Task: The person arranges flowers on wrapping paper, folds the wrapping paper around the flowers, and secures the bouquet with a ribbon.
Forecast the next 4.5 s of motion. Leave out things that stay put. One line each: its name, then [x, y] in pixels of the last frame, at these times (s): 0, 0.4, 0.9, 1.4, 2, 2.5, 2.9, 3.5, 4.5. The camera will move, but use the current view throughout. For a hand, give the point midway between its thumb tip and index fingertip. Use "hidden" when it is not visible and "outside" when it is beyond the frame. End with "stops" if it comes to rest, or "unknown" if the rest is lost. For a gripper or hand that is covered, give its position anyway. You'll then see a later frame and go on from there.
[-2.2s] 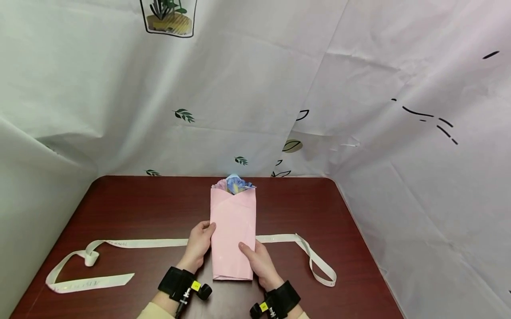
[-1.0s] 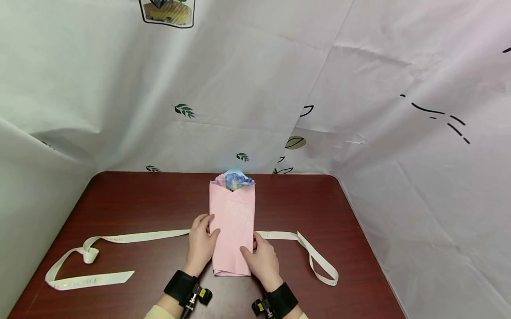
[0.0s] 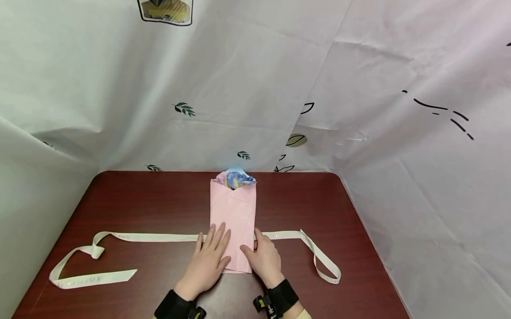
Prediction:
long white ribbon: [184, 237] [184, 237] [184, 237] [184, 237] [191, 243] [193, 243] [197, 242] [199, 244] [247, 213]
left hand: [227, 248] [228, 254] [229, 255] [218, 240] [174, 239] [174, 242] [172, 227] unknown
right hand: [249, 239] [245, 240] [250, 243] [274, 238] [280, 241] [280, 244] [291, 230] [312, 227] [236, 230]

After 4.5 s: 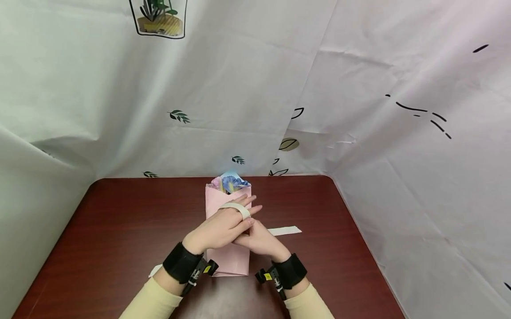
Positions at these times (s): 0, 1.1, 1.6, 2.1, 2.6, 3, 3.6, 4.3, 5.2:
long white ribbon: [236, 208] [232, 227] [234, 230] [234, 224] [236, 227] [239, 231] [236, 232] [235, 234] [228, 231]
left hand: [257, 217] [243, 230] [246, 232] [243, 230] [241, 231] [232, 231] [230, 233] [225, 232] [187, 221]
right hand: [230, 231] [241, 215] [244, 213] [244, 215] [247, 218] [251, 237] [235, 243] [257, 240] [282, 237]

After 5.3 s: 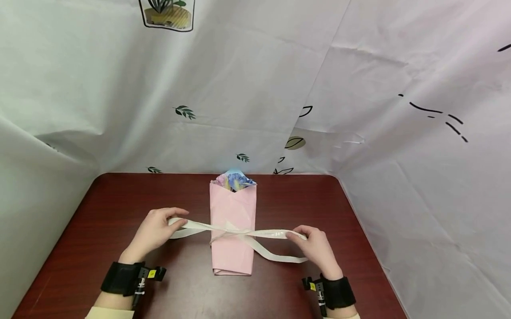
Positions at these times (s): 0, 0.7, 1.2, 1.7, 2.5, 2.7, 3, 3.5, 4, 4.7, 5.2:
flower bouquet wrapped in pink paper: [233, 221] [233, 221] [233, 221] [233, 221] [231, 221] [228, 221] [224, 219] stops
left hand: [187, 220] [201, 228] [213, 236] [216, 236] [198, 238] [192, 236] [186, 236] [181, 236] [176, 234] [178, 234] [197, 248]
right hand: [291, 239] [286, 237] [260, 248] [259, 241] [271, 247] [278, 247] [287, 249] [294, 251] [304, 255] [294, 249] [252, 247]

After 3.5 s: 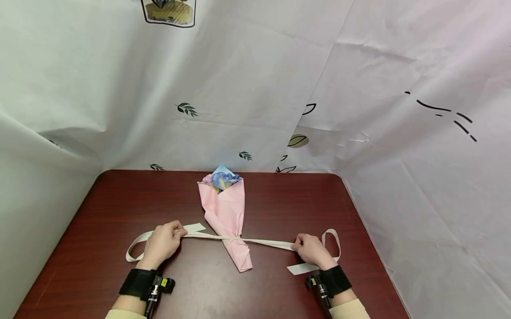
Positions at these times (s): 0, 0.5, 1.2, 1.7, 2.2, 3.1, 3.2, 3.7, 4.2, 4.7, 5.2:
left hand: [183, 235] [178, 233] [180, 232] [199, 246] [186, 250] [223, 225] [222, 223] [221, 226] [224, 229] [228, 234] [225, 234]
right hand: [297, 250] [306, 255] [296, 249] [255, 246] [263, 247] [268, 254] [269, 254] [270, 241] [273, 213] [239, 201] [199, 216]

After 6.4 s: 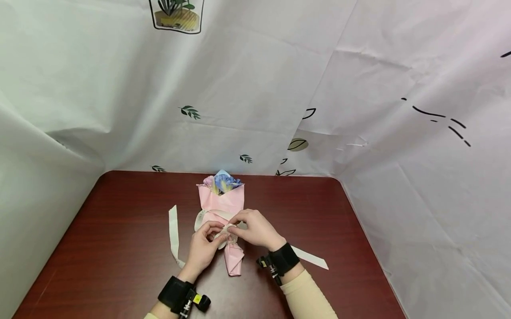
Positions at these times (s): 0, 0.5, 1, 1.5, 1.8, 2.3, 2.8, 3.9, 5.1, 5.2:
long white ribbon: [227, 234] [223, 234] [223, 234] [224, 234] [223, 237] [221, 240] [218, 237] [210, 243] [218, 245] [219, 243]
left hand: [226, 233] [209, 227] [197, 233] [196, 232] [197, 225] [179, 220] [179, 242] [208, 230] [208, 238] [208, 235]
right hand: [228, 231] [229, 230] [230, 231] [231, 230] [233, 228] [238, 223] [233, 222] [214, 256] [234, 249] [236, 251]

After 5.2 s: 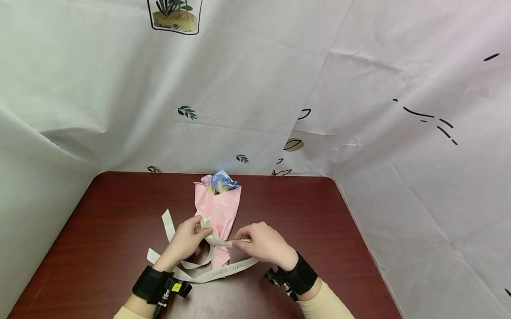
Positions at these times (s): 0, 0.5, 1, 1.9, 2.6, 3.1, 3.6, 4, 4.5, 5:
left hand: [206, 235] [213, 232] [213, 231] [218, 241] stops
right hand: [234, 249] [231, 243] [219, 246] [226, 239] [224, 241] [219, 237] [224, 242] [225, 295] [275, 274] [249, 235]

